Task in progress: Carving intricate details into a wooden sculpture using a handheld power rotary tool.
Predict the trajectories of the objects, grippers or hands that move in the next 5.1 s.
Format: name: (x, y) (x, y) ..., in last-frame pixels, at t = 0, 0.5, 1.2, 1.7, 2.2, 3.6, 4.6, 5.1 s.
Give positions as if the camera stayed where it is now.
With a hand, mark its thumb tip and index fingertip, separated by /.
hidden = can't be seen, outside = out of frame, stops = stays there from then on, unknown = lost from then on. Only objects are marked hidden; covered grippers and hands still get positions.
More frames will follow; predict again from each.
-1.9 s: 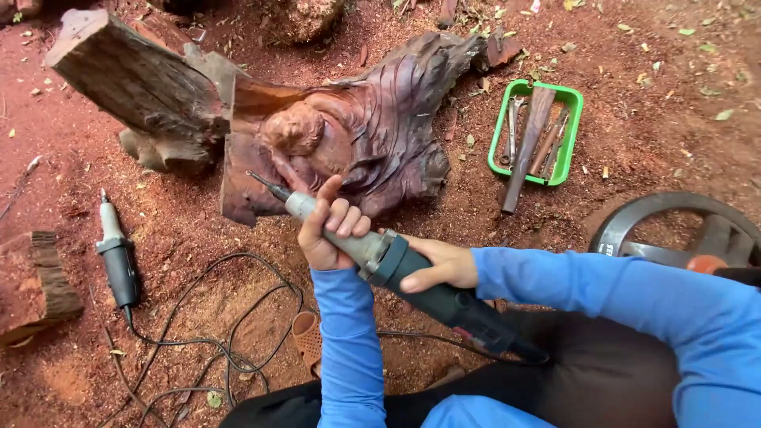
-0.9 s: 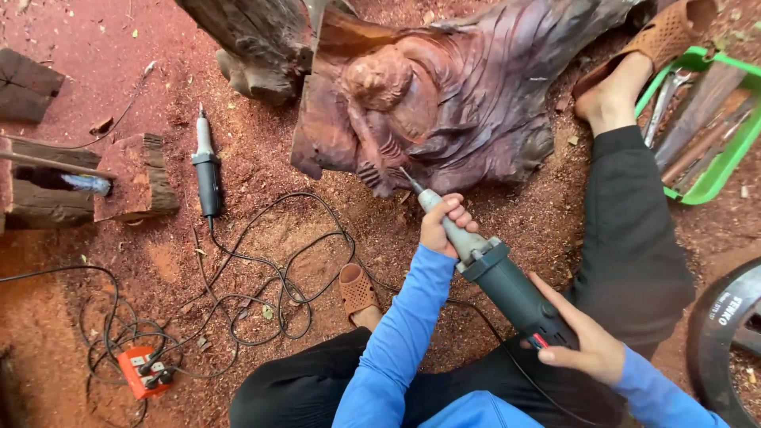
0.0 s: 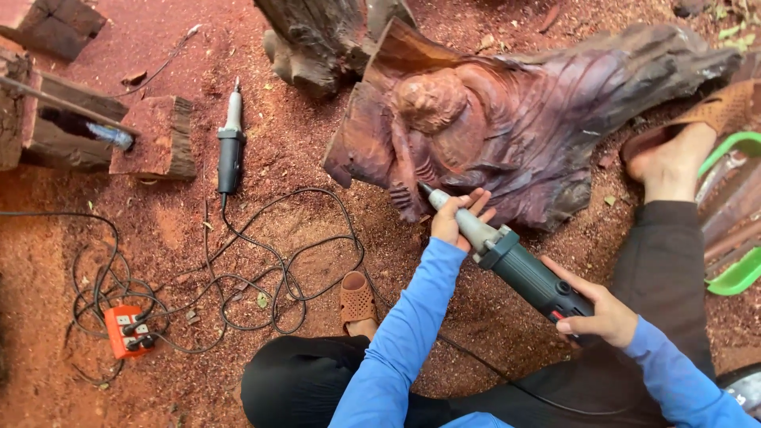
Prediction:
dark green and silver rotary grinder: (509, 257) (512, 249) (515, 235) (509, 234) (504, 245) (495, 268) stops
left hand: (463, 202)/(468, 196) (467, 198)/(467, 193) (458, 183)/(460, 191) (459, 187)/(455, 191) (461, 198)/(463, 185) (451, 211)/(450, 214) stops
right hand: (564, 332)/(545, 260) (570, 320)/(549, 251) (564, 302)/(558, 246) (562, 301)/(556, 248) (552, 314)/(545, 258) (550, 346)/(528, 285) (550, 337)/(526, 278) (551, 339)/(527, 278)

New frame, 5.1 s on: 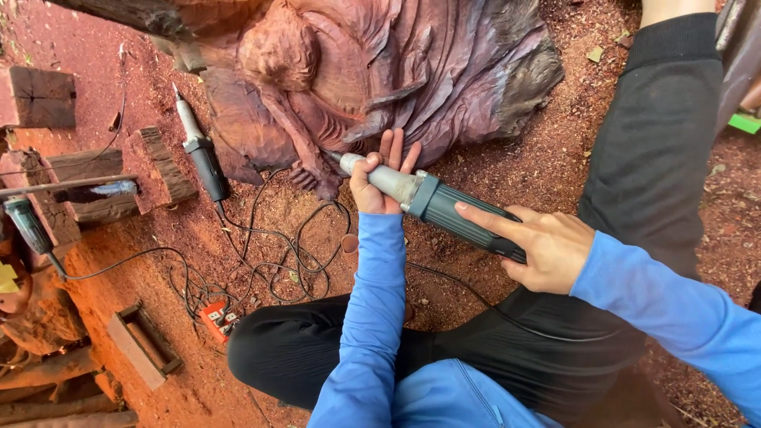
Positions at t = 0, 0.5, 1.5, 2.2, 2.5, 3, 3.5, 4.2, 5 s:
dark green and silver rotary grinder: (433, 200) (443, 199) (451, 155) (446, 165) (440, 188) (435, 202) (446, 208) (452, 214) (447, 209)
left hand: (374, 161)/(372, 163) (386, 160)/(381, 161) (372, 129)/(382, 131) (374, 135)/(374, 136) (382, 150)/(380, 140) (377, 156)/(386, 138) (388, 161)/(387, 161) stops
right hand: (509, 264)/(462, 207) (519, 260)/(474, 203) (523, 204)/(505, 127) (516, 209)/(498, 148) (505, 242)/(491, 168) (521, 271)/(471, 209) (532, 280)/(484, 217) (544, 288)/(491, 228) (536, 282)/(486, 222)

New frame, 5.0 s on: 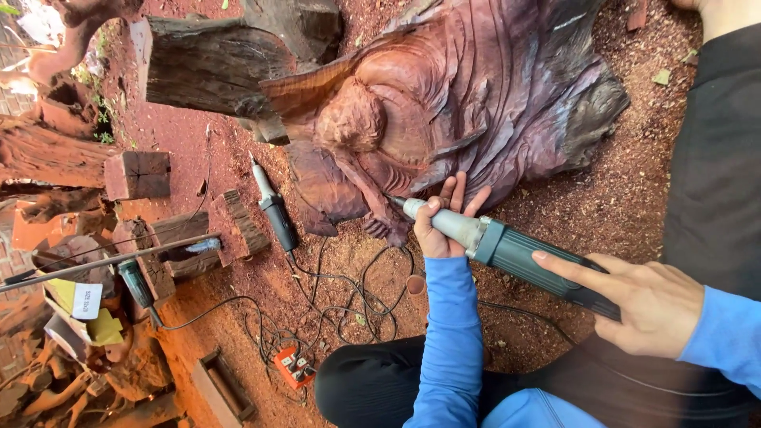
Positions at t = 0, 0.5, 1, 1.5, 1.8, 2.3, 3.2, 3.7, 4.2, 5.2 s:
dark green and silver rotary grinder: (499, 246) (499, 239) (496, 237) (498, 233) (500, 235) (514, 217) (527, 186) (517, 195) (515, 222) (508, 230)
left hand: (434, 202)/(435, 205) (435, 198)/(435, 201) (433, 196)/(436, 192) (436, 195)/(441, 183) (440, 194)/(440, 184) (438, 184)/(445, 177) (435, 162)/(457, 162) (434, 168)/(444, 167) (448, 185)/(451, 170) (449, 189)/(451, 173)
right hand: (611, 320)/(544, 258) (608, 314)/(542, 250) (594, 311)/(538, 247) (595, 311)/(538, 244) (600, 315)/(541, 246) (631, 274)/(569, 208) (634, 236)/(592, 161) (621, 248)/(572, 183) (609, 289)/(558, 223) (601, 299)/(549, 236)

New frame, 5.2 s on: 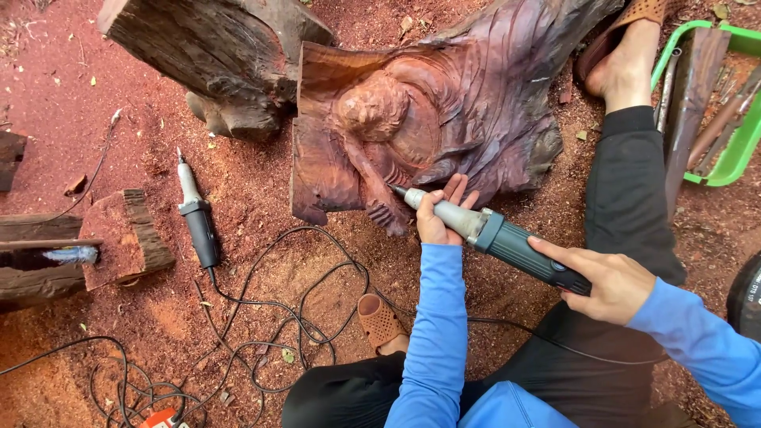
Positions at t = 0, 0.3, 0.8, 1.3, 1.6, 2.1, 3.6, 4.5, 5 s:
left hand: (442, 195)/(442, 183) (437, 195)/(437, 184) (438, 198)/(439, 186) (436, 198)/(434, 187) (439, 198)/(437, 184) (438, 199)/(436, 194) (441, 200)/(442, 187) (444, 203)/(443, 196) (452, 197)/(461, 180)
right hand: (579, 300)/(541, 239) (574, 297)/(536, 237) (576, 299)/(537, 240) (556, 315)/(529, 253) (568, 311)/(535, 250) (566, 312)/(532, 253) (572, 311)/(538, 251) (578, 311)/(539, 252) (576, 317)/(543, 251)

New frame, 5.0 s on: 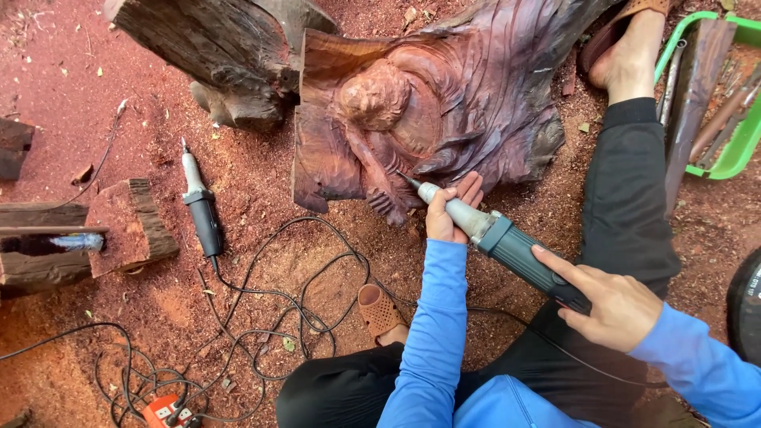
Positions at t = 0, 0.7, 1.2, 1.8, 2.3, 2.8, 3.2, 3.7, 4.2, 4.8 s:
dark green and silver rotary grinder: (502, 239) (497, 271) (472, 264) (466, 255) (470, 254) (471, 254) (473, 255) (469, 249) (470, 250) (498, 267)
left hand: (452, 193)/(462, 177) (462, 208)/(463, 206) (463, 203)/(468, 205) (461, 197)/(460, 197) (460, 196)/(455, 195) (459, 195)/(461, 195) (461, 198)/(462, 198) (458, 192)/(458, 190) (457, 193)/(461, 191) (471, 209)/(471, 206)
right hand: (572, 315)/(541, 249) (537, 369)/(530, 277) (495, 360)/(501, 274) (487, 344)/(495, 263) (489, 341)/(494, 263) (491, 341)/(497, 260) (495, 343)/(499, 263) (489, 337)/(491, 259) (492, 338)/(493, 259) (539, 362)/(534, 275)

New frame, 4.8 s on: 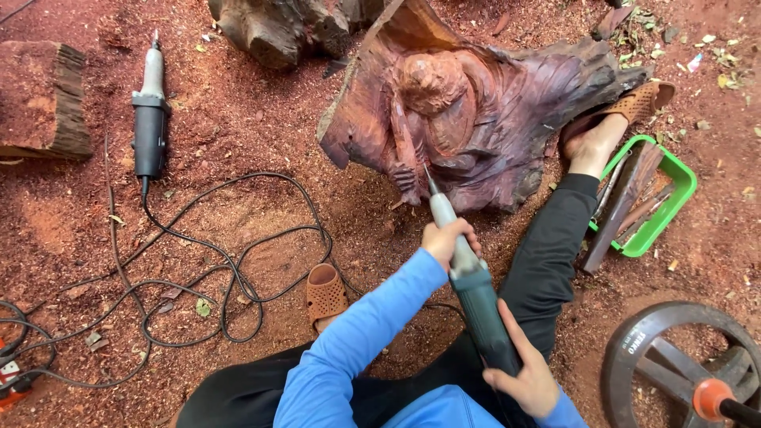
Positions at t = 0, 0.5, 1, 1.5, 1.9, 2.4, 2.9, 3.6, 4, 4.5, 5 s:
dark green and silver rotary grinder: (473, 288) (501, 309) (603, 294) (649, 314) (667, 361) (642, 339) (647, 343) (660, 356) (605, 344) (544, 292) (534, 223)
reddish carved wooden sculpture: (473, 121) (473, 121) (473, 121) (466, 122) (463, 129) (487, 153) (483, 158) (479, 145) (496, 152) stops
left hand: (467, 230)/(465, 228) (503, 245)/(504, 245) (274, 127)/(269, 129) (354, 124)/(340, 120) (355, 130)/(342, 130) (384, 208)/(375, 197) (368, 187)/(364, 176) (370, 169)/(357, 167) (394, 201)/(397, 205) (509, 213)/(516, 214) (484, 183)/(486, 185)
right hand: (488, 379)/(500, 304) (525, 406)/(530, 320) (618, 406)/(580, 325) (650, 209)/(609, 187) outside/(626, 405) outside/(573, 389) outside/(587, 395) outside/(601, 393) outside/(641, 366) (603, 399)/(585, 304) (636, 290)/(572, 217)

